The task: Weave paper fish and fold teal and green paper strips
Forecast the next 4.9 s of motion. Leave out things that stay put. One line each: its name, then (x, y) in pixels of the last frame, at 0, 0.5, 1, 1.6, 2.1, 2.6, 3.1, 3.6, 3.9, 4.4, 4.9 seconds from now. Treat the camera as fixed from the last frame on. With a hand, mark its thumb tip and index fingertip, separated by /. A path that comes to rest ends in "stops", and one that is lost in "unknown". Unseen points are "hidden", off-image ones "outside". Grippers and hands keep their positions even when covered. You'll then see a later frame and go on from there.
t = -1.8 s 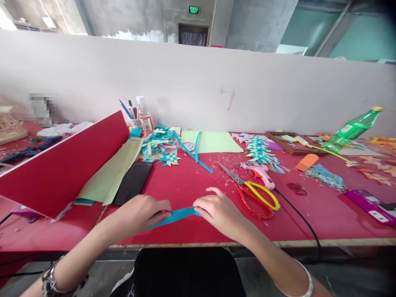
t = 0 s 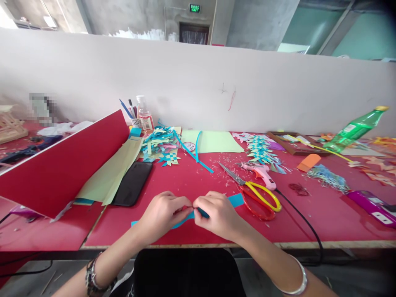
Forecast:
wide teal paper strip: (189, 214) (183, 212) (169, 206) (152, 210) (189, 200) (187, 206) (192, 224) (173, 213) (179, 216) (176, 217) (195, 206)
left hand: (192, 208)/(185, 212) (177, 206)/(176, 209) (163, 204)/(160, 206) (180, 210)/(177, 215) (144, 189)/(140, 197) (184, 208)/(180, 209) (189, 220)/(176, 232) (160, 214)/(149, 227) (176, 213)/(172, 221) (176, 207)/(172, 215) (140, 192)/(144, 191)
right hand: (197, 209)/(197, 213) (217, 204)/(215, 210) (241, 188)/(238, 195) (191, 214)/(198, 220) (216, 200)/(218, 209) (208, 206)/(211, 213) (202, 216)/(202, 223) (228, 196)/(227, 201) (195, 215)/(194, 216) (189, 212)/(192, 222) (219, 204)/(221, 213)

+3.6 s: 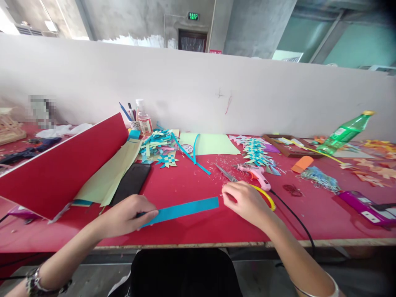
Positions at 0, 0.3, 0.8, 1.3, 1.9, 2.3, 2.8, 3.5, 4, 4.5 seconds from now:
wide teal paper strip: (170, 213) (177, 216) (173, 216) (191, 206) (189, 221) (183, 213) (156, 198) (179, 199) (190, 262) outside
left hand: (158, 214)/(147, 227) (173, 213)/(170, 221) (173, 207)/(170, 215) (139, 192)/(143, 192) (187, 218)/(176, 226) (160, 209)/(148, 218) (116, 199)/(104, 208) (157, 151)/(149, 168) (183, 163)/(184, 170) (185, 171)/(187, 177)
right hand: (224, 196)/(223, 201) (191, 215)/(191, 216) (185, 211)/(189, 222) (215, 204)/(217, 213) (197, 214)/(198, 220) (225, 207)/(225, 215) (246, 197)/(245, 204) (177, 213)/(179, 204) (160, 258)/(158, 244) outside

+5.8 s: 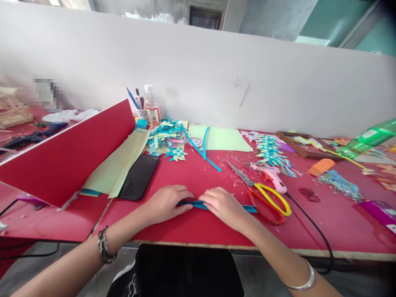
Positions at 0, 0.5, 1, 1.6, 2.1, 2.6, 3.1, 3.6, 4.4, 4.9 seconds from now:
wide teal paper strip: (201, 205) (200, 202) (203, 201) (200, 205) (194, 207) (192, 208) (197, 207) (195, 209) (191, 207) (191, 207)
left hand: (191, 205)/(194, 201) (187, 202)/(187, 202) (184, 209)/(186, 207) (179, 217)/(181, 215) (172, 218)/(170, 219) (167, 219)/(169, 216) (167, 219)/(167, 220) (167, 221)/(170, 217) (169, 214)/(164, 216) (170, 214)/(164, 216)
right hand: (205, 202)/(198, 201) (204, 209)/(200, 203) (208, 207)/(204, 207) (198, 214)/(197, 218) (189, 214)/(191, 217) (189, 218)/(194, 217) (230, 211)/(229, 211) (190, 219)/(188, 217) (188, 214)/(194, 215) (187, 213)/(194, 215)

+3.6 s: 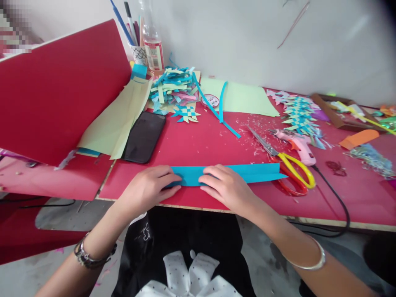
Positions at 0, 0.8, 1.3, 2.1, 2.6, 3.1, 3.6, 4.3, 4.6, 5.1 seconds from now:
wide teal paper strip: (209, 175) (204, 173) (204, 173) (209, 173) (209, 173) (214, 172) (219, 172) (219, 173) (221, 173) (207, 175)
left hand: (177, 186)/(180, 182) (179, 179)/(174, 181) (181, 179)/(173, 180) (185, 178)/(175, 183) (176, 175)/(174, 177) (173, 175)/(172, 174) (210, 215)/(204, 183) (209, 215)/(206, 182) (209, 217)/(208, 181) (190, 222)/(191, 182)
right hand: (203, 185)/(200, 182) (200, 180)/(207, 181) (199, 179)/(206, 181) (208, 177)/(212, 180) (209, 176)/(212, 180) (208, 177)/(212, 181) (207, 177)/(213, 180) (221, 178)/(227, 180) (235, 179)/(240, 181) (227, 182)/(230, 184)

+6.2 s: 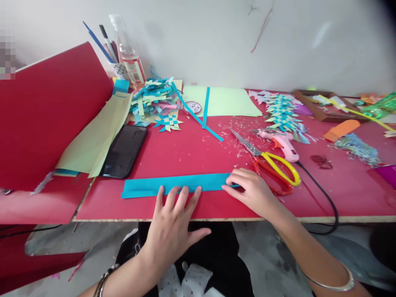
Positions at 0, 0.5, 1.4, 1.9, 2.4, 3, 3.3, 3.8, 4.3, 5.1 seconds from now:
wide teal paper strip: (187, 183) (187, 184) (187, 184) (187, 185) (187, 186) (186, 186) (190, 194) (187, 205) (181, 210) (183, 202)
left hand: (209, 227)/(201, 188) (207, 225)/(203, 189) (203, 220)/(202, 190) (188, 224)/(188, 194) (147, 224)/(142, 196) (134, 226)/(120, 206) (181, 220)/(185, 199) (184, 213)/(180, 216) (176, 203)/(171, 208) (184, 201)/(182, 201)
right hand: (225, 185)/(231, 189) (235, 183)/(241, 188) (219, 210)/(212, 188) (206, 223)/(203, 190) (206, 222)/(202, 191) (207, 217)/(202, 190) (204, 218)/(206, 199) (196, 210)/(194, 214) (224, 196)/(222, 205) (211, 200)/(211, 205)

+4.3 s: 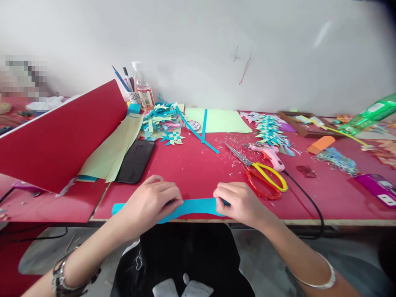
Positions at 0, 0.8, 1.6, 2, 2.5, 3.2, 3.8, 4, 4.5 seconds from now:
wide teal paper strip: (184, 207) (186, 199) (202, 187) (195, 195) (192, 195) (187, 196) (189, 195) (190, 196) (207, 192)
left hand: (182, 199)/(176, 205) (187, 197)/(186, 199) unknown
right hand: (220, 196)/(219, 204) (209, 198)/(210, 203) (232, 190)/(229, 194) (215, 200)/(208, 197) (208, 195)/(209, 198) (209, 193)/(214, 194) (225, 189)/(229, 192) (233, 187)/(233, 190) (182, 230)/(185, 194)

